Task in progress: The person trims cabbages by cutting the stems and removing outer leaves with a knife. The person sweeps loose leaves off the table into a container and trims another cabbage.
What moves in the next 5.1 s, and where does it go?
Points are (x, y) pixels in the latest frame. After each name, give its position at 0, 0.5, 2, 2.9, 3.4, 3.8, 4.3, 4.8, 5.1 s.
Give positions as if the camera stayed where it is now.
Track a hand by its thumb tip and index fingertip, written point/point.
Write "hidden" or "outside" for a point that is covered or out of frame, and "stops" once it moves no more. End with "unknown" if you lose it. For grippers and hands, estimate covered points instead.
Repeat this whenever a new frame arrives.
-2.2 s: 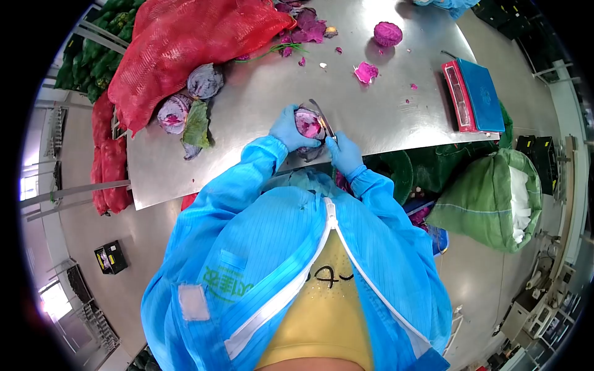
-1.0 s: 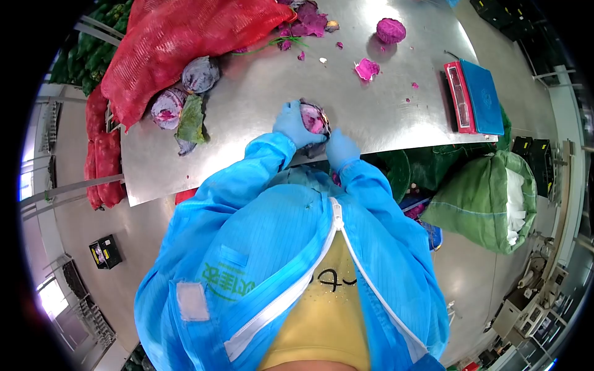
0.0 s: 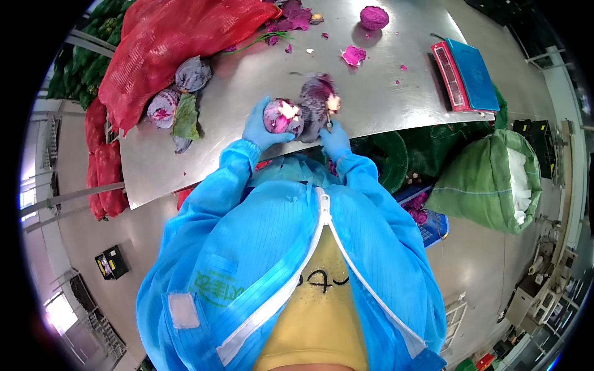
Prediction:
red cabbage with white stem: (283, 118) (301, 113) (297, 114) (284, 121) (289, 121) (296, 123) (296, 122) (300, 124) (290, 133)
small knife: (329, 119) hidden (304, 112) hidden hidden hidden (297, 107) (319, 105) (336, 107)
grey-purple outer cabbage leaves: (317, 102) (356, 174) hidden hidden hidden hidden hidden hidden hidden
curled purple cabbage leaf: hidden hidden (344, 109) (344, 109) (348, 100) (356, 95) stops
left hand: (289, 137)/(266, 101) (313, 135)/(283, 102) (311, 135)/(288, 100) (288, 128)/(260, 108) (297, 129)/(270, 102) (297, 140)/(284, 103) (302, 143)/(283, 104) (300, 143)/(284, 102) (290, 158)/(276, 112)
right hand: (320, 131)/(326, 129) (373, 204)/(381, 202) (314, 120)/(314, 100) (307, 111)/(316, 115) (333, 111)/(354, 100) (313, 116)/(314, 102) (307, 118)/(310, 103) (314, 106)/(317, 102) (325, 110)/(335, 110)

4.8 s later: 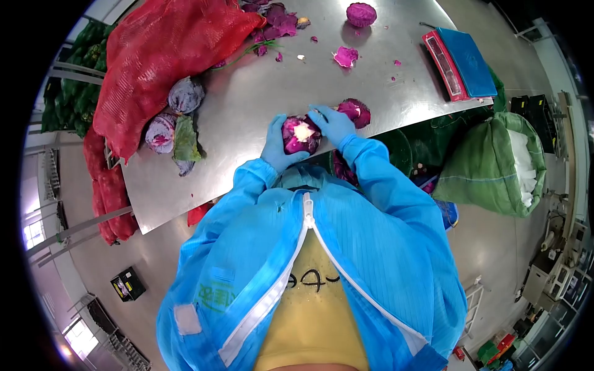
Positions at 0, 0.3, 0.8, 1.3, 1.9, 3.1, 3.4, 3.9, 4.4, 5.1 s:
red cabbage with white stem: (301, 134) (292, 145) (293, 142) (288, 140) (300, 120) (315, 121) (312, 124) (304, 130) (307, 128) (286, 122)
small knife: (317, 113) (334, 112) (281, 136) (292, 127) (306, 117) (323, 113) (331, 108) (324, 110) (317, 98) (320, 101)
purple cabbage leaf: hidden (317, 126) (323, 128) (328, 130) (340, 115) (340, 115) hidden hidden hidden hidden
left hand: (303, 153)/(282, 114) (295, 170)/(275, 126) (292, 165)/(282, 121) (289, 164)/(276, 123) (313, 137)/(280, 104) (323, 140)/(298, 104) (322, 144)/(298, 106) (313, 153)/(292, 111) (313, 149)/(294, 111) (294, 133)/(265, 112)
right hand: (312, 115)/(315, 109) (323, 116)/(334, 115) (301, 133)/(293, 121) (341, 111)/(346, 110) (313, 130)/(321, 108) (328, 115)/(330, 108) (325, 114)/(331, 111) (312, 119)/(318, 112) (321, 111)/(328, 109) (310, 119)/(325, 102)

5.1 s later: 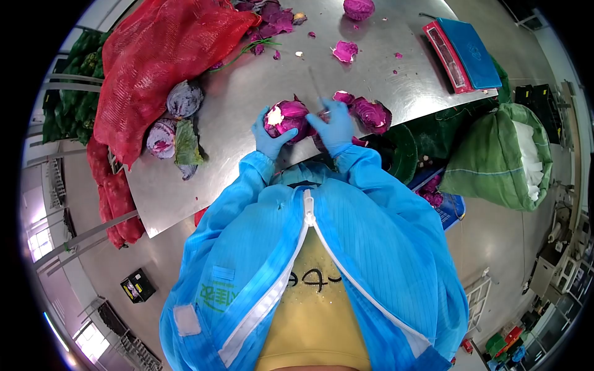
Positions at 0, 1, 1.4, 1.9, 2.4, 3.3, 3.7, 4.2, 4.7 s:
red cabbage with white stem: (287, 122) (297, 128) (288, 132) (290, 132) (288, 131) (293, 133) (295, 129) (297, 128) (303, 125)
small knife: (320, 98) (330, 103) (315, 120) (312, 128) (321, 101) (331, 102) (308, 120) (307, 116) hidden
curled purple cabbage leaf: (373, 115) (402, 113) (393, 118) stops
left hand: (295, 132)/(265, 112) (294, 142)/(285, 107) (300, 134)/(270, 119) (296, 131)/(270, 116) (292, 128)/(276, 116) (302, 150)/(281, 114) (301, 151)/(282, 110) (303, 149)/(282, 107) (311, 146)/(287, 106)
right hand: (310, 117)/(325, 99) (325, 124)/(338, 107) (307, 137)/(308, 129) (311, 144)/(318, 137) (316, 120)/(326, 97) (334, 116)/(340, 102) (312, 128)/(311, 110) (312, 124)/(311, 107) (316, 118)/(316, 107)

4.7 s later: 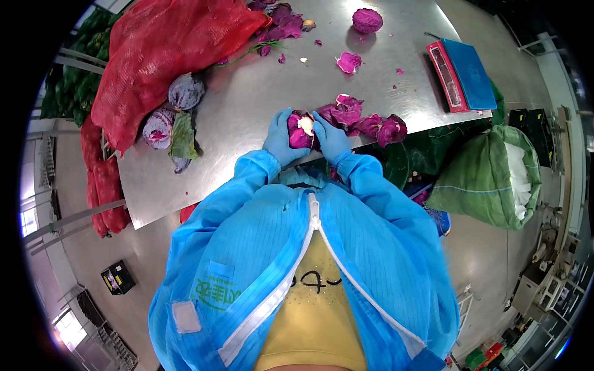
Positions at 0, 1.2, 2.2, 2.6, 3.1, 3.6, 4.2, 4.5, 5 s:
red cabbage with white stem: (302, 130) (291, 142) (277, 128) (281, 126) (281, 128) (261, 137) (269, 137) stops
small knife: hidden (315, 117) (285, 114) (278, 125) (318, 95) (296, 128) (281, 117) (308, 121) (281, 116)
left hand: (308, 152)/(289, 110) (296, 165)/(276, 122) (290, 145)/(261, 116) (295, 142)/(265, 114) (292, 144)/(265, 115) (258, 129)/(246, 134) (267, 131)/(257, 127) (244, 124)/(266, 125) (245, 126)/(270, 127)
right hand: (315, 124)/(316, 113) (302, 126)/(310, 111) (285, 140)/(296, 116) (295, 140)/(299, 126) (317, 114)/(325, 99) (285, 137)/(288, 126) (290, 131)/(298, 129) (288, 126)/(304, 113) (292, 132)/(296, 120)

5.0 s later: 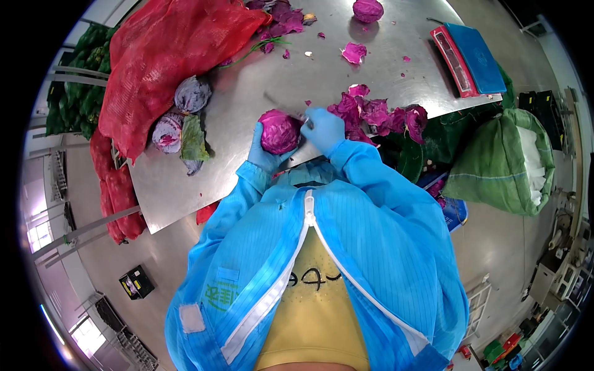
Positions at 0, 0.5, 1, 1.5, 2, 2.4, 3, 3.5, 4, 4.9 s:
red cabbage with white stem: (279, 132) (293, 131) (286, 130) (284, 131) (286, 131) (289, 127) (292, 129) (283, 140) (278, 139) (274, 134)
small knife: (290, 111) (349, 74) (332, 99) (286, 123) (287, 121) (291, 114) (311, 108) (325, 105) (307, 115) (308, 130)
broad magenta cabbage leaf: hidden (323, 89) (339, 107) (339, 107) (339, 107) (339, 107) (339, 107) hidden hidden hidden
left hand: (255, 124)/(280, 123) (298, 147)/(289, 108) (287, 152)/(269, 108) (292, 154)/(268, 117) (296, 153)/(270, 114) (298, 148)/(271, 109) (301, 149)/(271, 113) (293, 163)/(268, 123) (291, 164)/(263, 123) (287, 138)/(246, 131)
right hand: (303, 127)/(305, 114) (342, 79)/(345, 67) (327, 115)/(333, 96) (297, 135)/(302, 114) (297, 132)/(302, 112) (299, 124)/(303, 108) (312, 107)/(309, 116) (314, 109)/(320, 113) (292, 128)/(309, 112) (299, 141)/(306, 128)

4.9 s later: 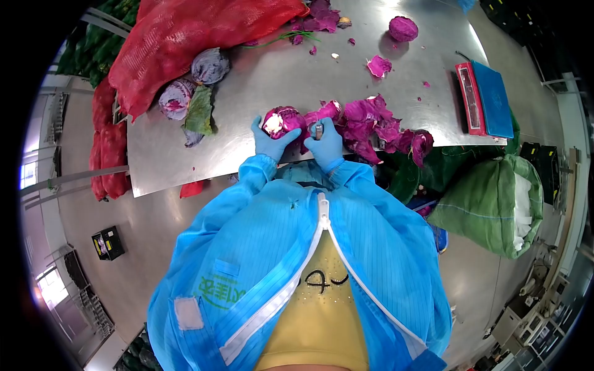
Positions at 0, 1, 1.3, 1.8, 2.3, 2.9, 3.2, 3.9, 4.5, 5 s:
small knife: (318, 130) (310, 123) (320, 127) (318, 97) (285, 123) (296, 120) (297, 118) (298, 115) (305, 114) (332, 102)
left hand: (295, 133)/(256, 115) (296, 151)/(276, 113) (296, 151)/(273, 114) (281, 149)/(278, 110) (295, 153)/(264, 113) (295, 152)/(269, 111) (297, 149)/(271, 110) (299, 147)/(271, 108) (300, 150)/(273, 111) (298, 154)/(275, 113)
right hand: (307, 139)/(317, 127) (304, 141)/(305, 110) (318, 137)/(316, 127) (319, 115)/(323, 94) (300, 135)/(299, 115) (299, 131)/(300, 113) (300, 129)/(303, 114) (301, 122)/(302, 109) (309, 122)/(308, 116) (321, 105)/(329, 103)

